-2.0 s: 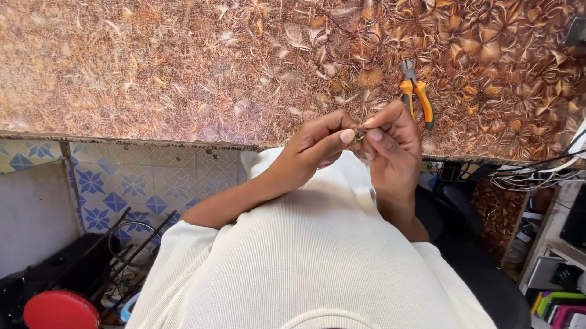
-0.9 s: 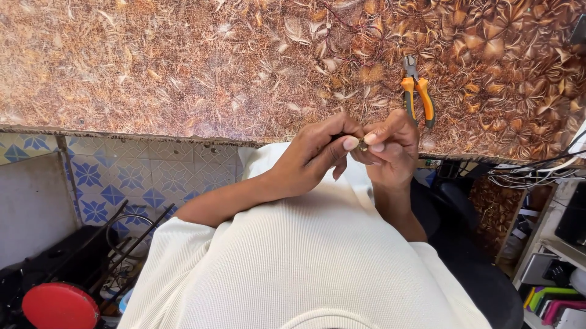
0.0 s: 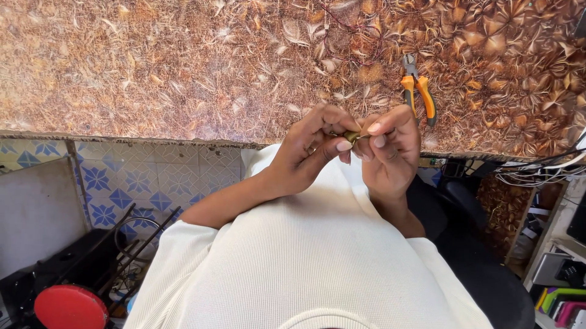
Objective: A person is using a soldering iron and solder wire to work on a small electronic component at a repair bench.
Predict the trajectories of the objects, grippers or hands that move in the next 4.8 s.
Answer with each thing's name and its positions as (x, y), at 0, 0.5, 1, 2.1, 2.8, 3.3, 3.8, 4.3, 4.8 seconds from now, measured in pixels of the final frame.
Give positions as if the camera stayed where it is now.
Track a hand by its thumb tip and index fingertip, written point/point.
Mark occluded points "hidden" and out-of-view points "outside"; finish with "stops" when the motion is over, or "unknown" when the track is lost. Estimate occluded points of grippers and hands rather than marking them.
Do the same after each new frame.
small yellow-green electronic component: (352, 137) (353, 145) (353, 142) (360, 152) (359, 156) (363, 156) (365, 152) (359, 149) (356, 151)
small metal blade: (363, 137) (365, 141) (363, 141) (367, 151) (367, 154) (368, 156) (365, 153) stops
left hand: (348, 141)/(358, 123) (347, 150)/(357, 133) (351, 148)/(361, 128) (353, 156)/(362, 140) (352, 158)/(360, 145) (360, 156)/(370, 143) (361, 153)/(371, 141) (351, 149)/(367, 141) (346, 150)/(359, 138)
right hand: (376, 138)/(376, 130) (377, 142)/(378, 136) (375, 145)/(376, 140) (378, 153)/(381, 144) (372, 158)/(376, 153) (378, 152)/(378, 151) (380, 146)/(380, 147) (372, 156)/(374, 145) (371, 159)/(374, 148)

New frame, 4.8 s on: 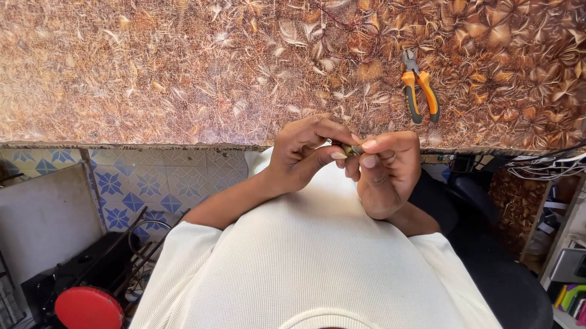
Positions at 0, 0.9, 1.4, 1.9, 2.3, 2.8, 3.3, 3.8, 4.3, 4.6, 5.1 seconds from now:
small yellow-green electronic component: (351, 150) (356, 154) (354, 146) (355, 144) (353, 146) (331, 105) (349, 117) (352, 120) (346, 121) (350, 126) (353, 129)
small metal blade: (358, 149) hidden hidden hidden hidden hidden (355, 127) (361, 125) (353, 124) (358, 127) (360, 131)
left hand: (341, 149)/(353, 137) (347, 154)/(358, 145) (345, 144)/(352, 135) (343, 144)/(355, 134) (344, 145)/(356, 137) (323, 109)/(337, 98) (339, 121)/(350, 108) (342, 124)/(352, 109) (339, 127)/(347, 110) (343, 133)/(349, 116) (344, 135)/(352, 121)
right hand: (367, 158)/(371, 147) (371, 161)/(373, 154) (368, 146)/(369, 141) (367, 140)/(367, 136) (369, 136)/(367, 132) (382, 153)/(389, 131) (367, 133)/(369, 131) (374, 129)/(374, 128) (362, 130)/(363, 126) (362, 134)/(365, 131) (366, 138)/(367, 136)

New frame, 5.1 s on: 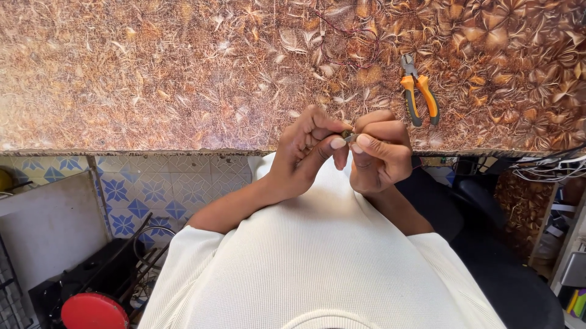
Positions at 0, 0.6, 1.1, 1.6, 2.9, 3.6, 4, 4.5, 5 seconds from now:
small yellow-green electronic component: (347, 136) (339, 123) (341, 127) (343, 128) (342, 130) (345, 135) (346, 131) (343, 127) (343, 133)
left hand: (338, 142)/(346, 128) (330, 127)/(342, 118) (330, 130)/(342, 120) (336, 133)/(343, 118) (336, 135)/(342, 123) (337, 140)/(342, 127) (338, 136)/(342, 124) (334, 130)/(343, 120) (335, 132)/(348, 124)
right hand: (359, 144)/(360, 143) (384, 136)/(392, 132) (365, 136)/(365, 131) (361, 141)/(359, 137) (363, 141)/(360, 134) (360, 143)/(356, 137) (360, 135)/(355, 130) (369, 136)/(366, 129) (364, 136)/(364, 133)

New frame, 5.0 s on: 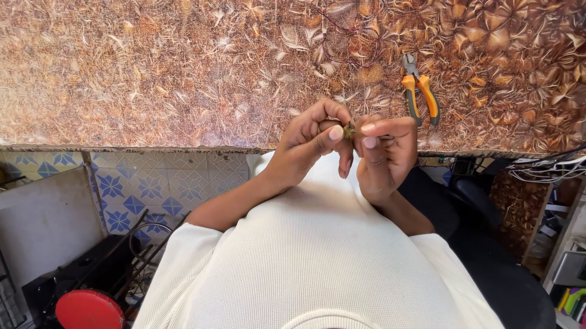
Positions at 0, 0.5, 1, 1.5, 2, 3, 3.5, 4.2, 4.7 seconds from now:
small metal blade: (358, 132) (359, 129) (357, 133) (361, 132) (363, 132) (350, 128) (356, 126) (360, 139) (364, 148)
left hand: (339, 131)/(352, 122) (338, 129)/(354, 121) (342, 130)/(355, 122) (340, 132)/(351, 122) (340, 126)/(356, 122) (333, 126)/(344, 119) (339, 126)/(347, 118) (340, 141)/(349, 130) (335, 143)/(343, 133)
right hand: (369, 136)/(369, 132) (369, 135)/(368, 130) (370, 139)/(370, 134) (374, 138)/(373, 134) (378, 136)/(379, 134) (363, 135)/(357, 130) (372, 124)/(368, 121) (376, 139)/(372, 134) (379, 149)/(372, 145)

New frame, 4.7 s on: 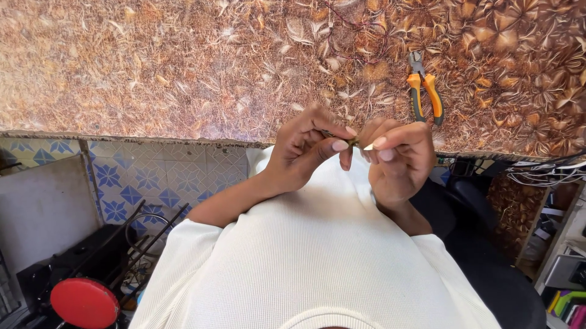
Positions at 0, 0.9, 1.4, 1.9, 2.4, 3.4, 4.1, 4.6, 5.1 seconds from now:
small metal blade: (368, 147) (361, 150) (361, 150) (359, 148) (365, 146) (361, 146) (361, 144) (360, 143) (356, 150)
left hand: (339, 141)/(348, 131) (341, 148)/(353, 141) (342, 153)/(350, 143) (340, 151)/(350, 145) (345, 144)/(356, 136) (342, 143)/(353, 136) (342, 138)/(352, 130) (342, 143)/(351, 136) (336, 147)/(340, 140)
right hand: (383, 149)/(376, 145) (379, 152)/(372, 149) (371, 154)/(369, 149) (370, 151)/(364, 148) (380, 150)/(370, 146) (373, 152)/(365, 149) (373, 140)/(366, 136) (378, 147)/(372, 139) (369, 156)/(366, 148)

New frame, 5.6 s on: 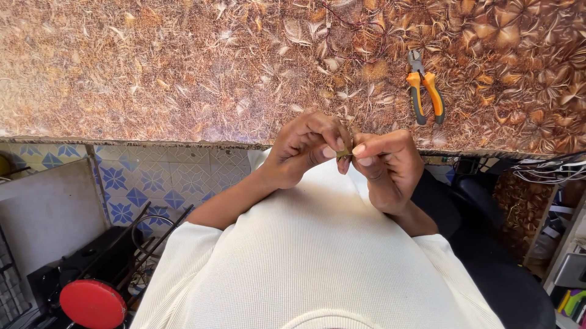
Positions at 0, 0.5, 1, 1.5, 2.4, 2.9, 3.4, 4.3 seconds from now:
small yellow-green electronic component: (344, 154) (349, 155) (350, 152) (348, 153) (349, 149) (342, 142) (343, 150) (351, 154)
left hand: (333, 149)/(339, 147) (340, 152)/(345, 149) (339, 149)/(346, 144) (338, 151)/(345, 147) (342, 154)/(342, 142) (335, 143)/(334, 135) (337, 151)/(337, 136) (342, 154)/(344, 143)

